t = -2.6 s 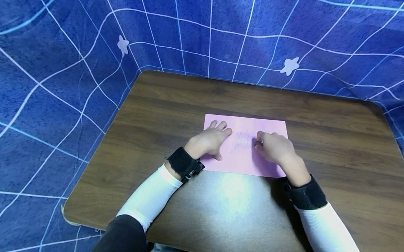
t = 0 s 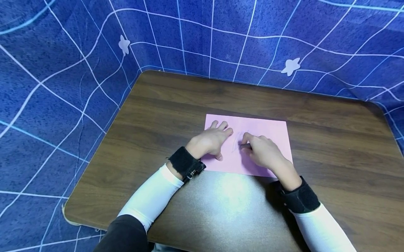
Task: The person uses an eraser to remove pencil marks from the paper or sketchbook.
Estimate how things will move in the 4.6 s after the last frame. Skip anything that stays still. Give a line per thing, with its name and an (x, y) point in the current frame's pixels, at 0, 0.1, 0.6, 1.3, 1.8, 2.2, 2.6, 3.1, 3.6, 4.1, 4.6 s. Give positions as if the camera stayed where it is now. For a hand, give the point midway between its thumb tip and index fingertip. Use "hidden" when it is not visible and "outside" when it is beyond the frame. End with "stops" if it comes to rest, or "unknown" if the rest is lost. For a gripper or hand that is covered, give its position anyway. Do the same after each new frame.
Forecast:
small dark eraser: (246, 146) (240, 147) (248, 146) (264, 142) (242, 146) (235, 149) (237, 149) (250, 145) (265, 142) (258, 143) (236, 149)
right hand: (240, 148) (234, 148) (241, 148) (257, 144) (235, 148) (228, 152) (231, 152) (243, 148) (259, 145) (250, 144) (229, 152)

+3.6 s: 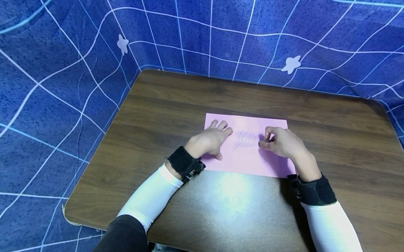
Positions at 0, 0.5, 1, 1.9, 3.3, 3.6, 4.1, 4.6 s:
small dark eraser: (265, 141) (258, 142) (236, 149) (249, 145) (246, 142) (234, 150) (245, 143) (235, 149)
right hand: (259, 144) (250, 143) (229, 152) (242, 148) (239, 142) (225, 151) (238, 145) (227, 150)

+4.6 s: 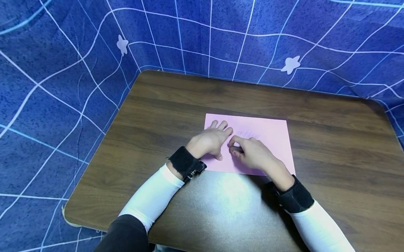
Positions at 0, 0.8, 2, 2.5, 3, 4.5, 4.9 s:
small dark eraser: (235, 149) (236, 146) (236, 145) (242, 137) (239, 142) (239, 141) (236, 143)
right hand: (227, 150) (229, 148) (228, 149) (237, 139) (233, 144) (233, 142) (228, 144)

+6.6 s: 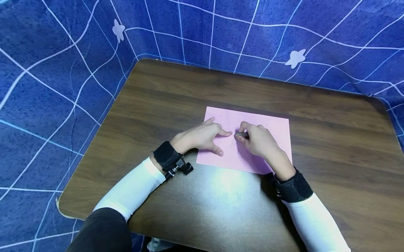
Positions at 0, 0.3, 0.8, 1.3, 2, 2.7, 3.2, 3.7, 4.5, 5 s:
small dark eraser: (241, 135) (235, 139) (238, 138) (237, 140) (234, 145) (237, 138) stops
right hand: (234, 137) (229, 140) (231, 140) (230, 142) (227, 146) (231, 141) stops

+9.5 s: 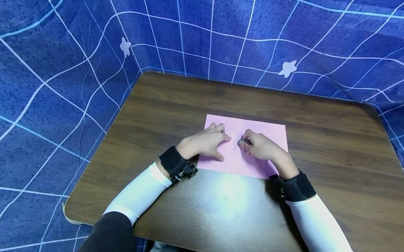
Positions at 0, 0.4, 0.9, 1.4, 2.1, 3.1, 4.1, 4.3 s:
small dark eraser: (245, 141) (243, 141) (237, 132) (235, 138) (235, 140) (237, 134) (234, 142) (238, 138)
right hand: (238, 144) (236, 144) (232, 133) (228, 141) (228, 142) (233, 135) (227, 145) (231, 139)

